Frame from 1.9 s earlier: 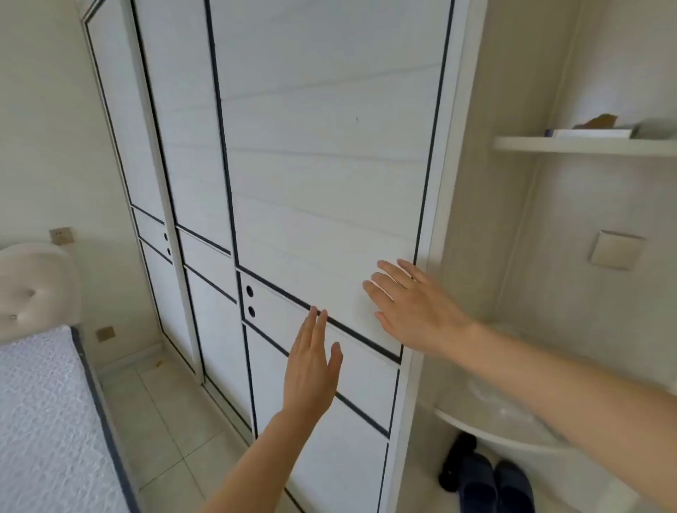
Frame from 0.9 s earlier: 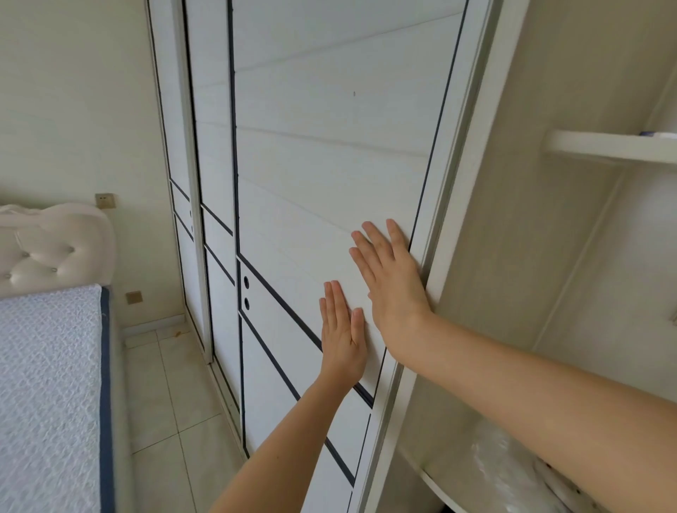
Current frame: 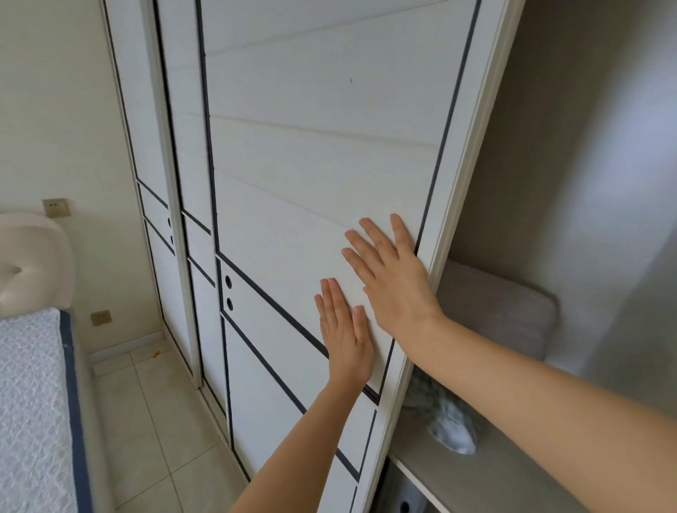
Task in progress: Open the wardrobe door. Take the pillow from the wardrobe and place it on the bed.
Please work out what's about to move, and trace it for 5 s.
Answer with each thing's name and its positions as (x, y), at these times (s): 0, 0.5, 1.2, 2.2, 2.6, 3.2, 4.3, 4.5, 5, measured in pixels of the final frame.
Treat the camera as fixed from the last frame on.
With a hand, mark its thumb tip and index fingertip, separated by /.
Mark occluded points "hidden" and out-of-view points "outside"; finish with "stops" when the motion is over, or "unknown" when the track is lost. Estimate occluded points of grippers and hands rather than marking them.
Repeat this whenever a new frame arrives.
white sliding wardrobe door with black trim: (317, 206) (263, 185) (225, 162) (211, 162) (216, 181) stops
gray pillow with blue quilted panel: (492, 307) (492, 307) (492, 307) (492, 307) (492, 307) (492, 307) (408, 321) (408, 304) (403, 288)
left hand: (353, 306)/(330, 280) (296, 266)/(281, 247) (254, 239)/(237, 218) (230, 225)/(223, 210) (230, 224)/(233, 208) (332, 281)/(335, 271) (369, 273)/(328, 260) (371, 251)/(330, 235) (350, 224)/(309, 204)
right hand: (357, 291)/(338, 238) (296, 253)/(280, 209) (241, 220)/(228, 183) (228, 206)/(224, 189) (254, 211)/(251, 203) (388, 257)/(389, 249) (421, 238)/(442, 247) (440, 225)/(461, 237) (456, 210)/(477, 227)

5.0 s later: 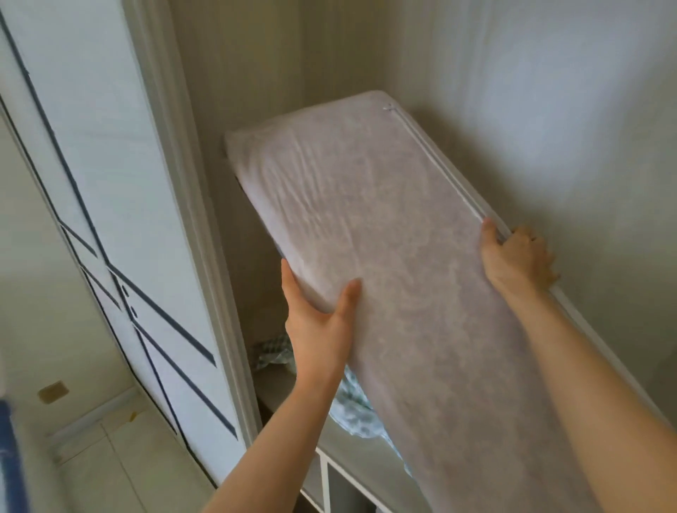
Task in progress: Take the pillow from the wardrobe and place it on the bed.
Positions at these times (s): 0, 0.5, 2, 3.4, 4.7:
gray pillow with blue quilted panel: (418, 312) outside outside outside outside
left hand: (361, 281)/(289, 254) (261, 354)/(201, 302) outside outside outside
right hand: (495, 220)/(521, 236) (505, 308)/(530, 328) outside outside outside

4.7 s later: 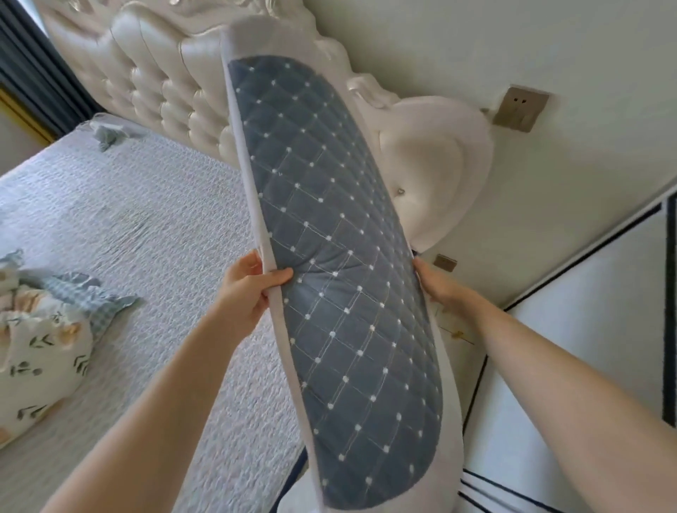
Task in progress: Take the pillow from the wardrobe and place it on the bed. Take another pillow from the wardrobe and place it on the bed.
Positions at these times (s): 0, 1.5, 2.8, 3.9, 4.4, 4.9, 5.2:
gray pillow with blue quilted panel: (349, 291) (274, 261) (278, 244) (278, 233) (278, 233) (278, 233) hidden
left hand: (291, 275)/(281, 263) (289, 265)/(276, 261) (291, 247)/(263, 265) (289, 271)/(289, 266) (286, 401)/(282, 390) outside outside
right hand: (412, 250)/(409, 266) (318, 233)/(311, 220) (341, 227)/(367, 226) (305, 241)/(302, 239) (281, 330)/(271, 334) outside outside

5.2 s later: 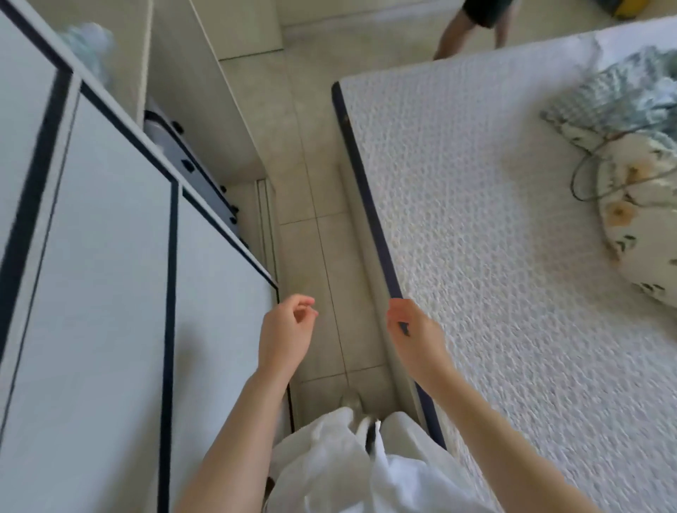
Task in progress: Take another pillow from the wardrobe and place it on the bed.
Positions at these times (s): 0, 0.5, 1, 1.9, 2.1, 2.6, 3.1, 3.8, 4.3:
floral pillow with green checkered back: (87, 48) (87, 48) (87, 48) (87, 48) (87, 48) (87, 48) outside outside outside
left hand: (308, 310)/(315, 303) (260, 216)/(261, 208) (204, 104)/(201, 99) (54, 78)/(24, 72) (75, 104)/(12, 86) (71, 122)/outside (69, 122)/outside outside outside
right hand: (392, 319)/(386, 307) (323, 197)/(320, 190) (252, 71)/(246, 68) (70, 40)/(48, 38) (59, 55)/(22, 50) (63, 71)/(2, 52) (41, 51)/(25, 49) outside outside

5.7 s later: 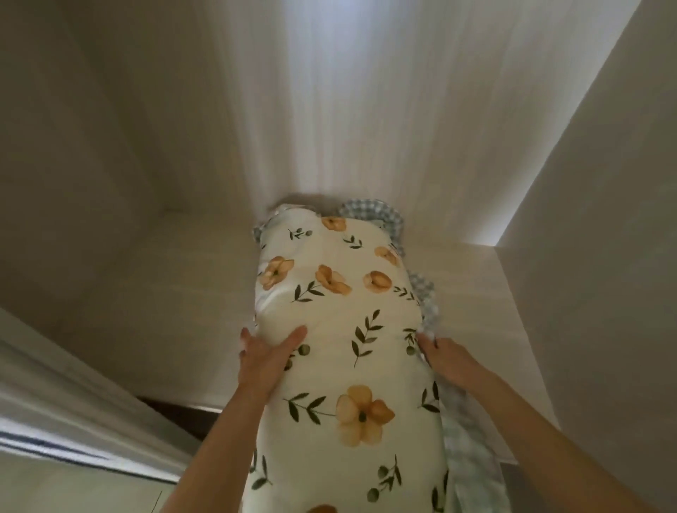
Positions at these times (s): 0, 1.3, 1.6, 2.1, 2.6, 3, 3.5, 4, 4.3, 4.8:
floral pillow with green checkered back: (344, 365) outside outside hidden outside outside outside hidden hidden hidden
right hand: (417, 334)/(425, 362) outside outside outside outside outside outside outside outside unknown

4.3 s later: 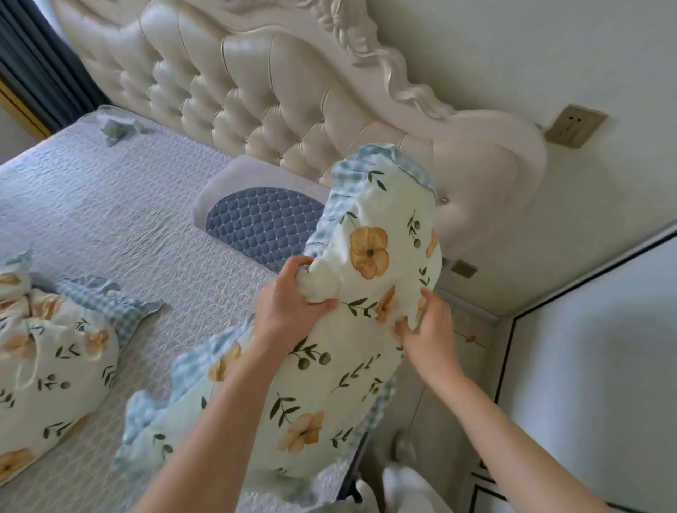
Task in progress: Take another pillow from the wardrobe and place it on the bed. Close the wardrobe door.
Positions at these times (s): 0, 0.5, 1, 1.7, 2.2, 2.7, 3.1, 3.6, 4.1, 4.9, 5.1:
floral pillow with green checkered back: (317, 338) (328, 282) (340, 196) (325, 206) (317, 204) (304, 194) (304, 193) (311, 188) (323, 188) hidden hidden
left hand: (340, 301)/(315, 260) (349, 267)/(347, 230) (349, 192)/(345, 170) (313, 241)/(277, 262) (313, 228)/(290, 245) (303, 218)/(283, 243) (324, 229)/(304, 260) (320, 255)/(309, 259) (347, 327)/(348, 320) outside outside
right hand: (396, 317)/(421, 287) (374, 274)/(366, 216) (370, 197)/(369, 165) (360, 198)/(367, 192) (349, 204)/(357, 180) (343, 201)/(349, 176) (345, 199)/(351, 176) (354, 205)/(359, 187) (350, 274)/(335, 264) outside outside

